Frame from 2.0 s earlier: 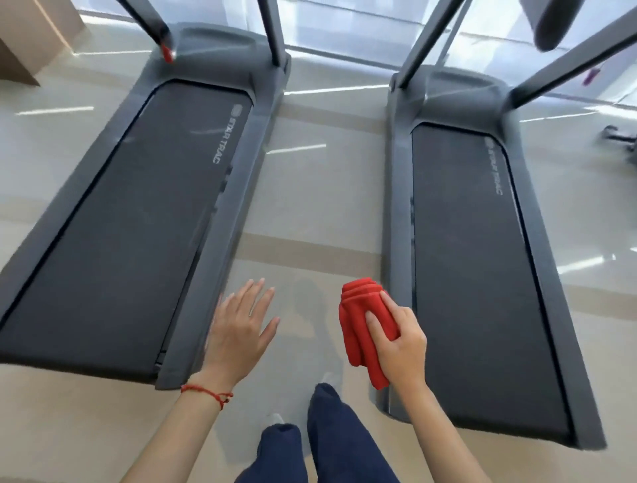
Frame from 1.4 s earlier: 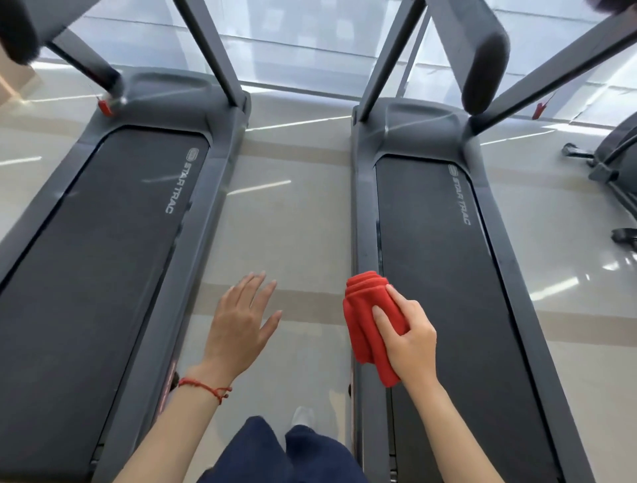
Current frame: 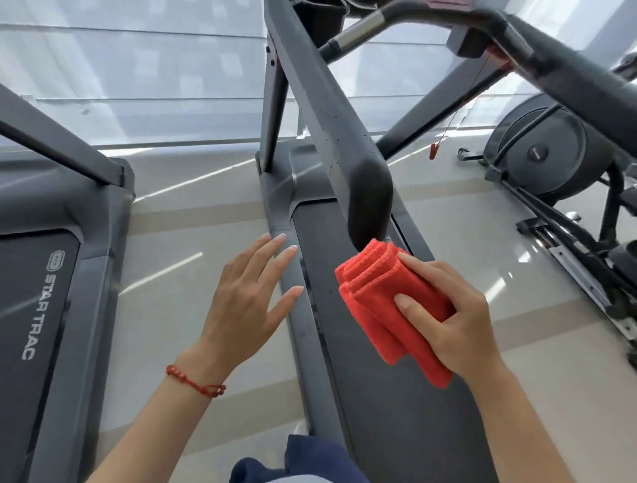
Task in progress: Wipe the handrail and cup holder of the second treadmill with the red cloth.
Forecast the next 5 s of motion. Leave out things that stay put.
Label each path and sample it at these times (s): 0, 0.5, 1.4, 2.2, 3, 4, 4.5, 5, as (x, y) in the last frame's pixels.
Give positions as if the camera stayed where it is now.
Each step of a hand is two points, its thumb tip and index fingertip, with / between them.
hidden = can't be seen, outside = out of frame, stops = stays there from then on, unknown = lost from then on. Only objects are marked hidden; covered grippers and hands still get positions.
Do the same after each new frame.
folded red cloth: (392, 304) (417, 180) (348, 122) (327, 92) (319, 72) (305, 48) (298, 33) (292, 24)
left hand: (297, 282)/(288, 250) (353, 223)/(342, 191) (364, 192)/(366, 170) (354, 166)/(360, 142) (340, 121)/(345, 111) (326, 91)/(332, 84) (317, 76)/(321, 70) (304, 63)/(310, 53)
right hand: (398, 294)/(398, 253) (423, 165)/(418, 130) (338, 114)/(325, 90) (316, 81)/(306, 59) (310, 59)/(300, 42) (298, 41)/(291, 24) (291, 24)/(284, 9) (285, 17)/(279, 3)

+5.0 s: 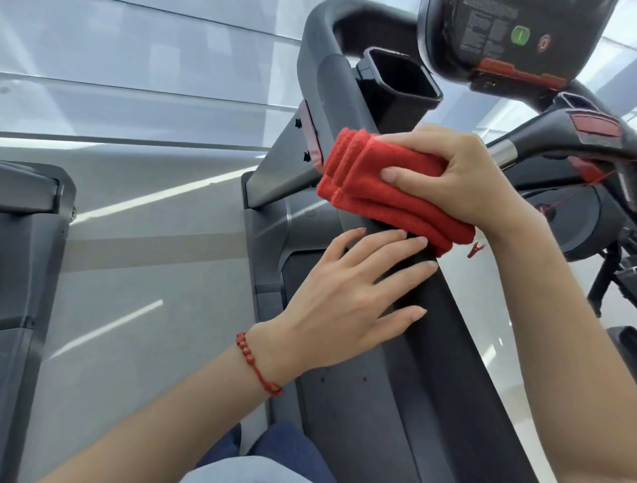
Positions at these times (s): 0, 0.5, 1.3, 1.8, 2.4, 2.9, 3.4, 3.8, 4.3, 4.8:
folded red cloth: (390, 187) (371, 144) (363, 116) (361, 92) (383, 72) (381, 75) (415, 92) (424, 94) (440, 93) (438, 94)
left hand: (417, 297)/(422, 259) (399, 244)/(405, 213) (386, 184)/(388, 176) (373, 143)/(373, 142) (360, 127)/(364, 114) (368, 116)/(368, 103) (375, 104)/(371, 103) (374, 99)/(371, 104) (372, 92)/(368, 78) (364, 90)/(358, 74)
right hand: (380, 172)/(370, 137) (364, 122)/(356, 91) (352, 98)/(342, 73) (353, 73)/(345, 49) (384, 45)/(382, 32) (379, 51)/(380, 38) (414, 70)/(415, 55) (424, 71)/(425, 60) (438, 65)/(437, 57) (437, 68)/(440, 54)

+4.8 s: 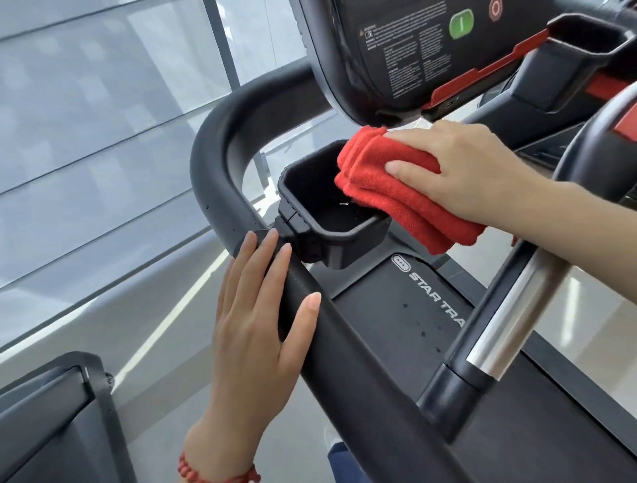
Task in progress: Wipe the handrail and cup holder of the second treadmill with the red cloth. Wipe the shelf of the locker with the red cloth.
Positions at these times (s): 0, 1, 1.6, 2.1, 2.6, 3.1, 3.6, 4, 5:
folded red cloth: (404, 187) (372, 207) (213, 286) outside outside outside hidden hidden hidden
left hand: (309, 287)/(287, 241) (299, 290)/(278, 243) (144, 369)/(139, 297) outside/(54, 426) outside outside unknown
right hand: (385, 163)/(376, 129) (352, 171)/(341, 139) (163, 246)/(157, 190) (41, 469)/(68, 407) outside outside unknown

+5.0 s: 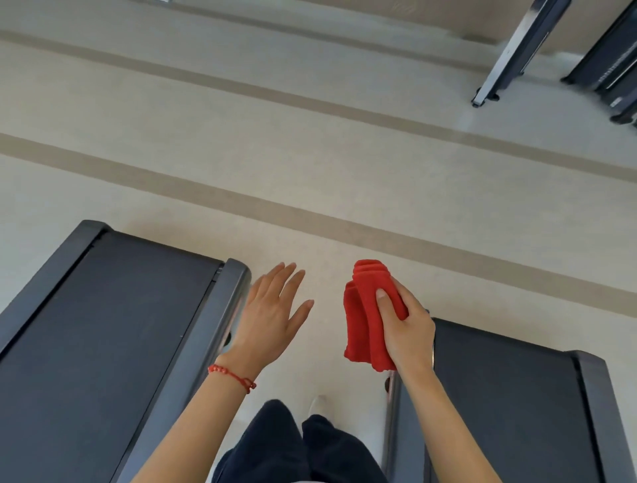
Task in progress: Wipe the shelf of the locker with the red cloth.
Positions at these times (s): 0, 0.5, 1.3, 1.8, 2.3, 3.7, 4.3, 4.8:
folded red cloth: (372, 315) (356, 192) (329, 85) (285, 52) (203, 23) outside outside outside
left hand: (315, 293)/(300, 277) (310, 168)/(298, 176) (292, 70)/(281, 87) (249, 36)/(238, 59) (175, 27)/(167, 40) outside outside outside
right hand: (382, 289)/(386, 271) (364, 170)/(369, 160) (331, 67)/(333, 64) (282, 35)/(281, 36) (195, 7)/(195, 9) outside outside outside

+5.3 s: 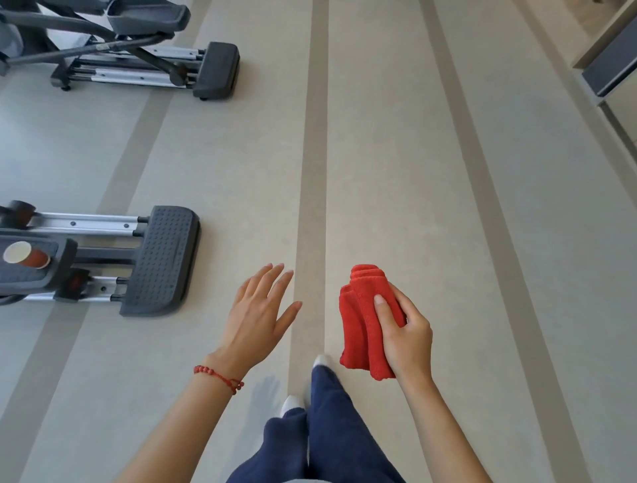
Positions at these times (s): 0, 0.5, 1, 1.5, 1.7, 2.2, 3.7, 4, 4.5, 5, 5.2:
folded red cloth: (369, 322) (373, 174) (363, 89) (368, 27) (378, 14) outside outside outside outside outside outside
left hand: (303, 295)/(289, 278) (322, 150)/(309, 151) (323, 62)/(314, 70) (335, 11)/(329, 20) outside/(342, 5) outside outside outside outside outside outside
right hand: (378, 293)/(383, 279) (380, 152)/(384, 147) (370, 71)/(373, 70) (376, 10)/(380, 14) outside/(390, 3) outside outside outside outside outside outside

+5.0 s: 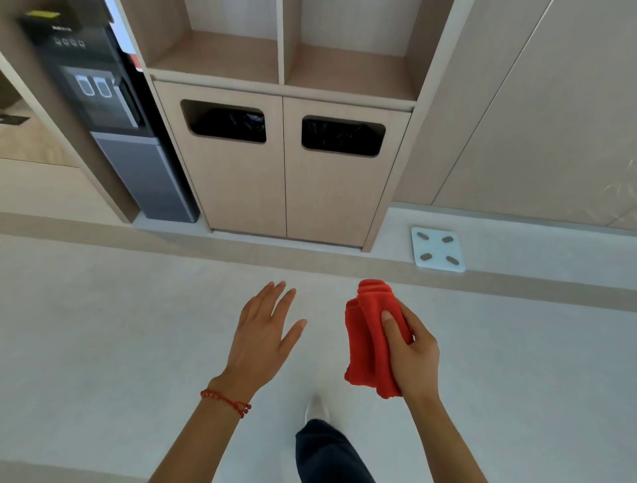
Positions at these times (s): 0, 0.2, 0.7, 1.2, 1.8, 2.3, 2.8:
folded red cloth: (375, 339) (382, 268) (371, 176) (369, 119) (384, 76) (380, 88) (381, 83)
left hand: (308, 313)/(293, 295) (321, 240)/(305, 239) (334, 151)/(321, 159) (340, 95)/(330, 108) (358, 73)/(347, 82) (356, 81)/(348, 81) (354, 89)/(348, 80)
right hand: (387, 314)/(389, 297) (391, 246)/(393, 234) (380, 159)/(381, 154) (377, 106)/(378, 103) (387, 67)/(387, 61) (382, 74)/(388, 75) (384, 70)/(392, 70)

